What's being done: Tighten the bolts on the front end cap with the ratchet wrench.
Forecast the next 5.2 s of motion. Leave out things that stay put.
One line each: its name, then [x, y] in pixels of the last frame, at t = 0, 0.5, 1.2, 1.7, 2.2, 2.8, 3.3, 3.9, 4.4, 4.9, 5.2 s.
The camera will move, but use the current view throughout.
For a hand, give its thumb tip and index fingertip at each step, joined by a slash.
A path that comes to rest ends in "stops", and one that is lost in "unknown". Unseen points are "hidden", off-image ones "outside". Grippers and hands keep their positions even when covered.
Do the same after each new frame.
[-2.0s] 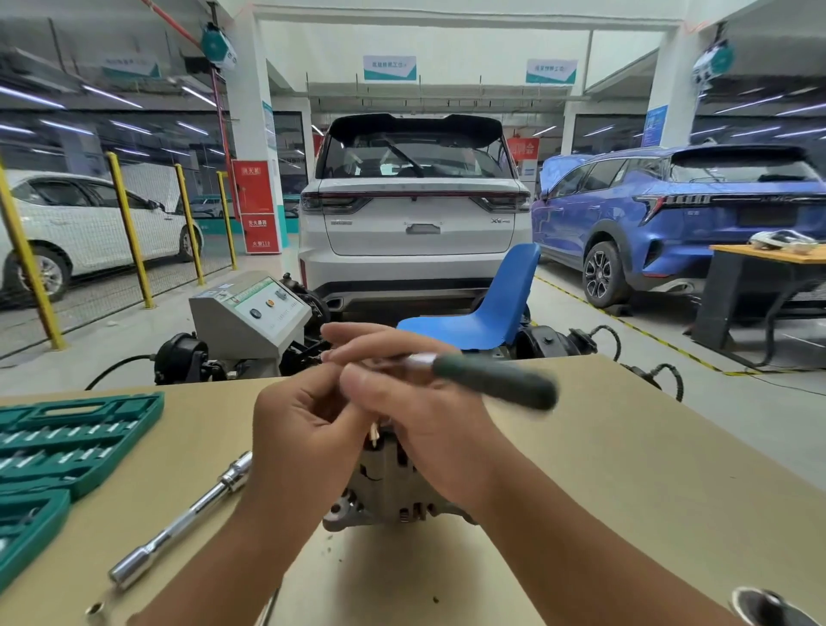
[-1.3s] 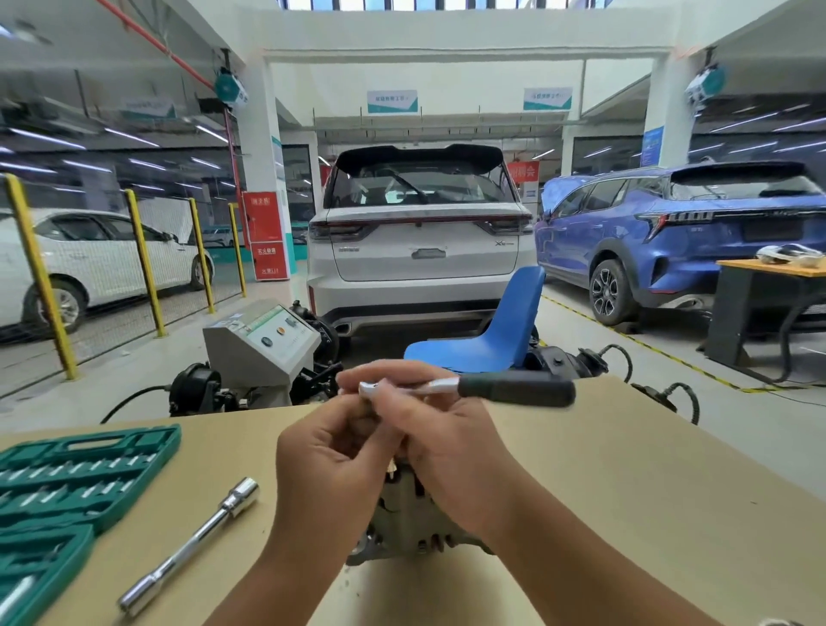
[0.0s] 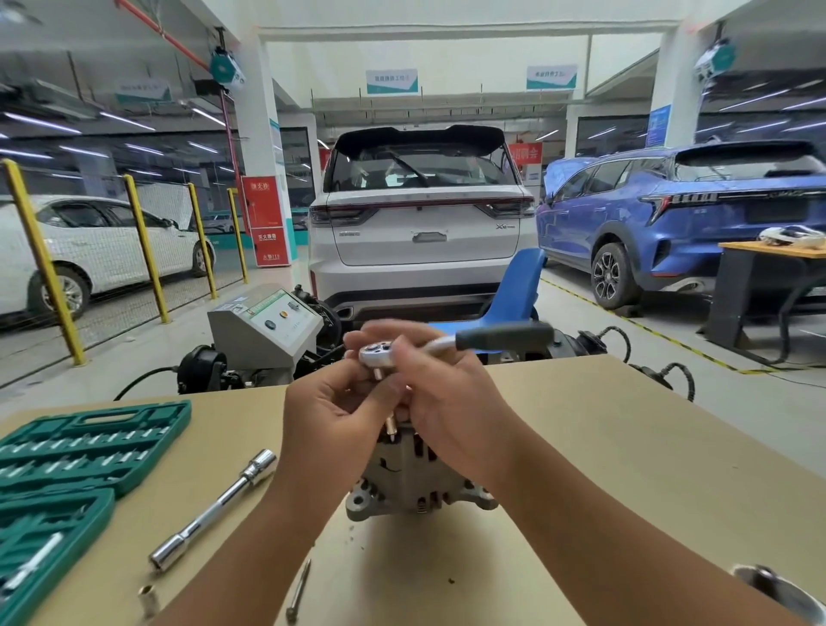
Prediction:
ratchet wrench with dark handle: [458, 341] [462, 338] [458, 331] [412, 348] [474, 369] [462, 378] [419, 346] [412, 353] [410, 349] [472, 365] [473, 374]
left hand: [405, 374]/[405, 357] [415, 374]/[409, 363] [404, 378]/[408, 368] [400, 387]/[402, 374] [406, 384]/[409, 387] [402, 379]/[408, 380] [401, 380]/[403, 384] [401, 384]/[400, 389] [402, 389]/[401, 382] [408, 379]/[406, 372] [410, 383]/[410, 378]
right hand: [395, 333]/[367, 328] [425, 313]/[381, 316] [480, 282]/[480, 280] [416, 369]/[406, 367] [421, 407]/[425, 380] [420, 405]/[422, 378] [428, 371]/[419, 353] [432, 369]/[420, 363] [433, 364]/[423, 361] [431, 400]/[445, 382] [437, 409]/[454, 392]

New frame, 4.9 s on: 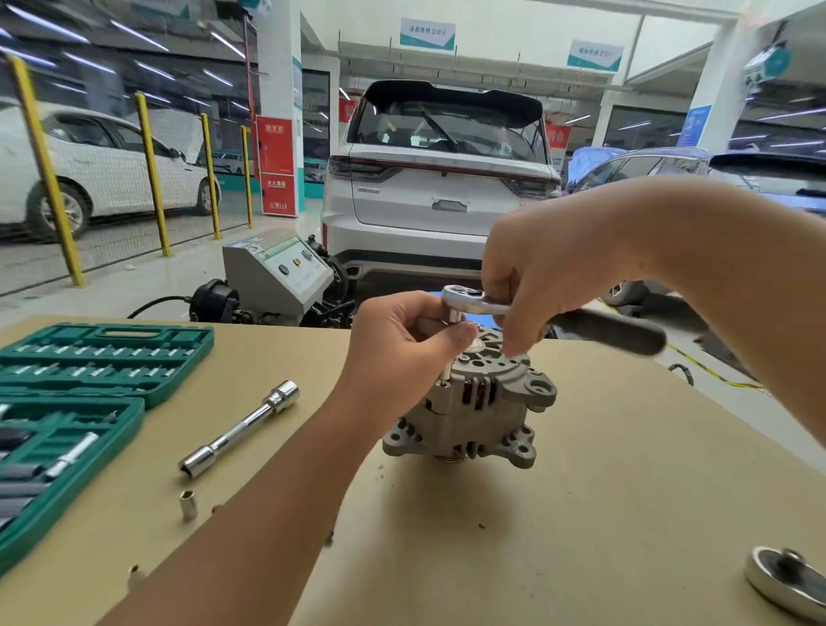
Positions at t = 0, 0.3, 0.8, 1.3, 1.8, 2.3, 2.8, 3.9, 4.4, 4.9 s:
ratchet wrench with dark handle: [552, 319] [554, 327] [486, 295] [546, 304] [465, 294] [466, 298] [536, 330] [474, 288] [539, 320] [474, 282]
thin extension bar with socket: [450, 346] [454, 342] [451, 348] [449, 348] [450, 344] [444, 343] [446, 348] [446, 348] [437, 347] [433, 344]
left hand: [473, 327]/[474, 319] [473, 331]/[476, 326] [464, 340]/[466, 337] [473, 334]/[463, 330] [462, 338]/[460, 338] [460, 346]/[455, 342] [464, 339]/[465, 336] [460, 337]/[463, 329] [454, 334]/[459, 318] [445, 337]/[455, 323]
right hand: [502, 349]/[519, 333] [509, 358]/[531, 343] [492, 315]/[480, 309] [470, 335]/[479, 321] [458, 339]/[450, 315] [469, 323]/[448, 297] [474, 349]/[499, 326] [468, 311]/[461, 310] [455, 339]/[475, 325] [474, 305]/[474, 310]

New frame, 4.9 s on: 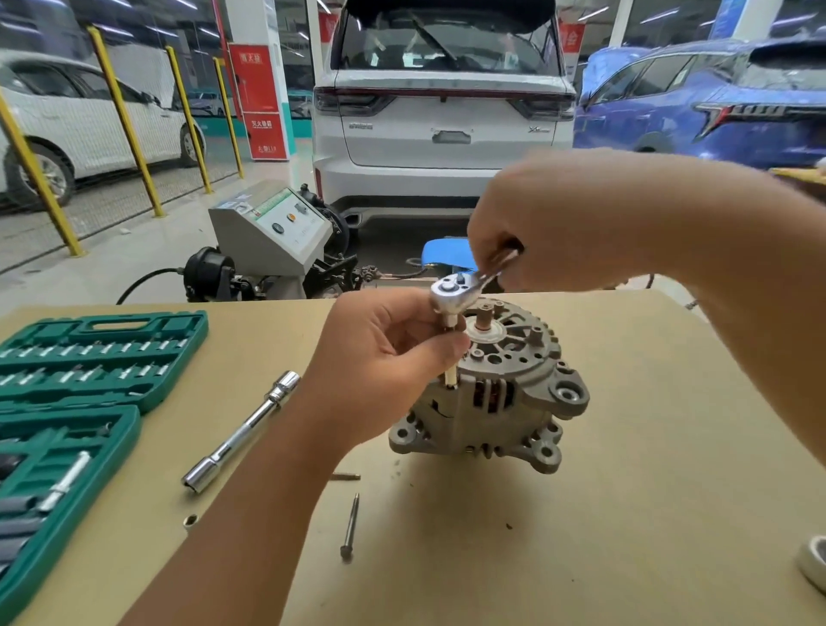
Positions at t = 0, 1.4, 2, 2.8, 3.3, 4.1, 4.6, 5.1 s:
ratchet wrench with dark handle: [497, 266] [593, 244] [592, 292] [484, 285] [534, 291] [498, 290] [495, 276] [500, 273]
thin extension bar with socket: [450, 348] [459, 257] [470, 305] [436, 340] [438, 340] [443, 344] [445, 342] [454, 336]
left hand: [465, 338]/[477, 325] [470, 355]/[462, 333] [436, 374]/[449, 373] [465, 333]/[463, 325] [465, 326]/[466, 329] [464, 325]/[463, 342] [461, 329]/[464, 334] [470, 329]/[478, 323]
right hand: [498, 295]/[498, 302] [520, 255]/[517, 260] [498, 277]/[491, 264] [448, 308]/[414, 254] [453, 326]/[490, 314] [505, 330]/[510, 318] [509, 301]/[501, 290] [493, 303]/[484, 289]

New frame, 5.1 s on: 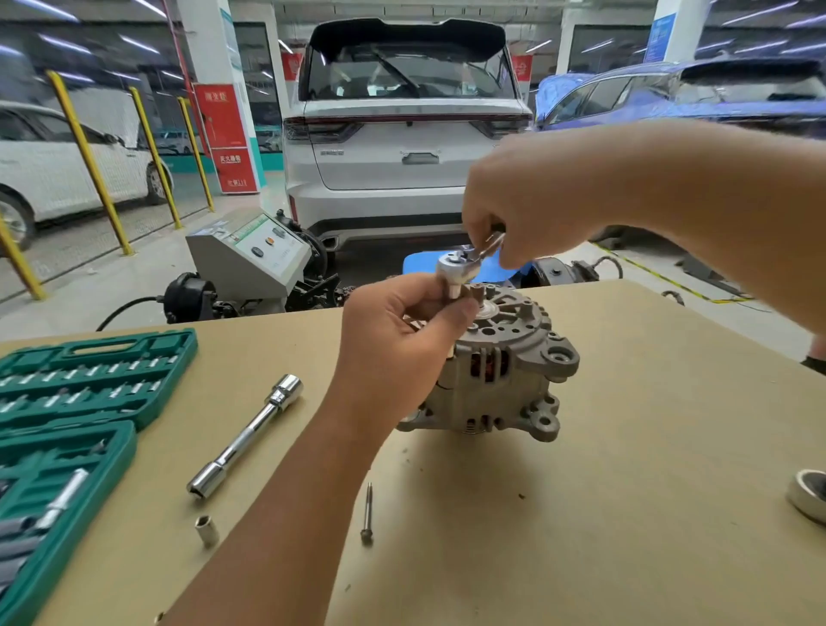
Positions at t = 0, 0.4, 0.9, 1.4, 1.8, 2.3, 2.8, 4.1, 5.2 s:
ratchet wrench with dark handle: [490, 247] [550, 255] [489, 257] [485, 265] [559, 288] [555, 265] [488, 247] [605, 218] [582, 247]
thin extension bar with socket: [453, 310] [450, 306] [449, 320] [456, 320] [454, 318] [452, 319] [449, 320] [483, 231] [503, 223]
left hand: [468, 301]/[475, 292] [472, 291]/[473, 304] [469, 301]/[478, 294] [472, 302]/[480, 297] [469, 298]/[473, 291] [475, 292]/[473, 293] [465, 297]/[471, 290] [429, 355]/[438, 350] [508, 321]/[511, 284]
right hand: [487, 276]/[477, 263] [494, 307]/[493, 288] [491, 280]/[492, 278] [496, 279]/[500, 281] [498, 315]/[515, 298] [506, 307]/[520, 294] [482, 271]/[485, 278] [538, 219]/[564, 229] [513, 216]/[519, 223]

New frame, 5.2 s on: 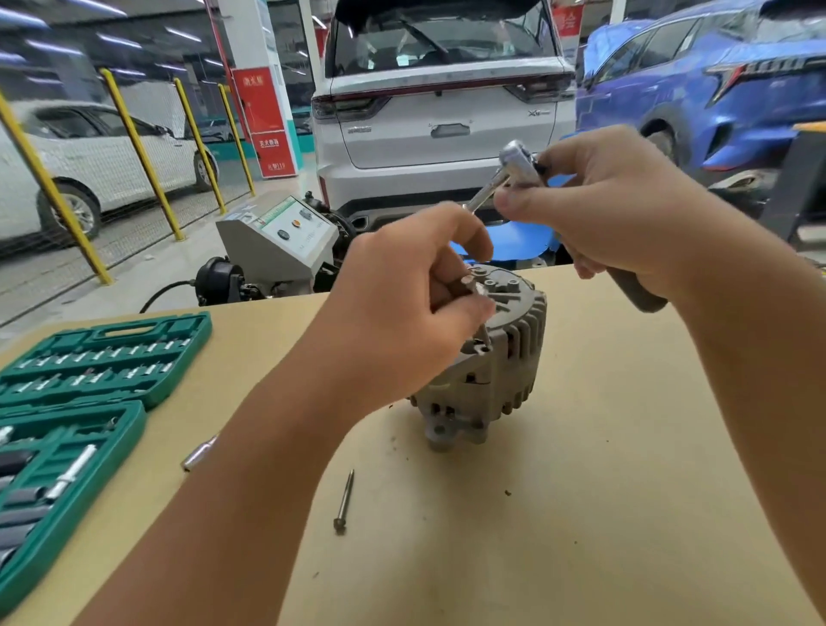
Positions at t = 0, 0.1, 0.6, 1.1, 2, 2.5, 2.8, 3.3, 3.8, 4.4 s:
ratchet wrench with dark handle: [574, 219] [582, 212] [602, 199] [613, 202] [629, 199] [564, 304] [546, 293] [524, 302] [509, 328] [507, 323]
thin extension bar with socket: [484, 195] [488, 189] [490, 182] [497, 185] [490, 184] [443, 254] [416, 245] [417, 264] [413, 277] [416, 294]
grey metal alternator: [480, 355] [480, 355] [480, 355] [486, 349] [468, 343] [459, 358] stops
long steel bolt: [479, 316] [477, 309] [484, 319] hidden hidden [420, 334] stops
left hand: [483, 306]/[484, 264] [486, 306]/[479, 252] [498, 320]/[486, 287] [511, 340]/[484, 332] [425, 327]/[438, 319] [429, 272]/[441, 236] [407, 256]/[414, 239] [426, 289]/[440, 264] [418, 291]/[437, 280] [440, 278]/[436, 262]
right hand: [493, 187]/[503, 195] [498, 179]/[509, 182] [512, 164]/[530, 164] [518, 166]/[530, 160] [530, 157]/[517, 145] [460, 191]/[447, 240] [463, 212]/[420, 204] [426, 223]/[418, 250] [416, 238]/[389, 243] [392, 242]/[403, 247]

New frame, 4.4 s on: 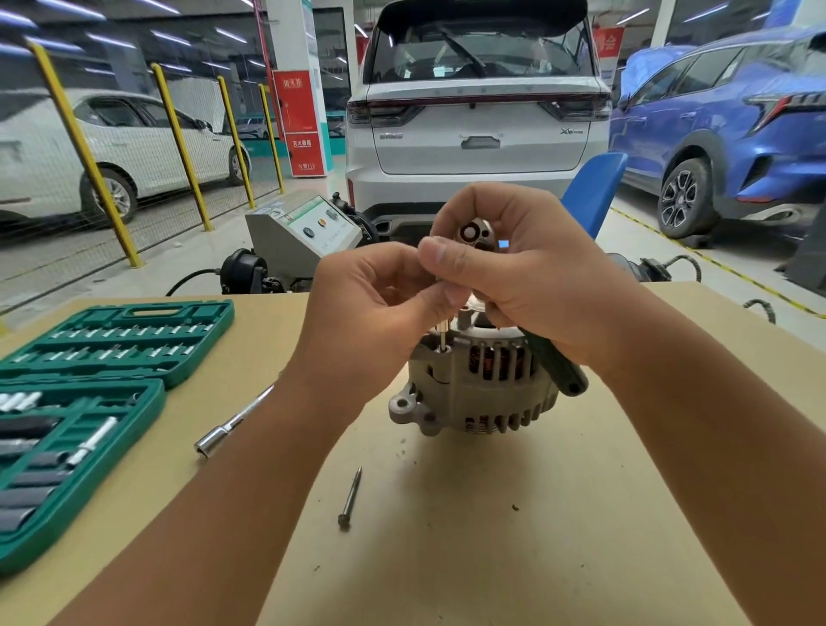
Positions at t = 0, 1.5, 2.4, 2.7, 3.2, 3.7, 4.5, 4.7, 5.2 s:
ratchet wrench with dark handle: [532, 336] [556, 349] [559, 348] [554, 350] [552, 358] [554, 354] [561, 360] [558, 357] [565, 360]
left hand: [468, 285]/[466, 269] [470, 304]/[458, 258] [459, 307]/[441, 230] [461, 307]/[441, 234] [471, 312]/[451, 256] [461, 314]/[443, 232] [462, 302]/[447, 244] [471, 313]/[452, 246] [461, 311]/[443, 223]

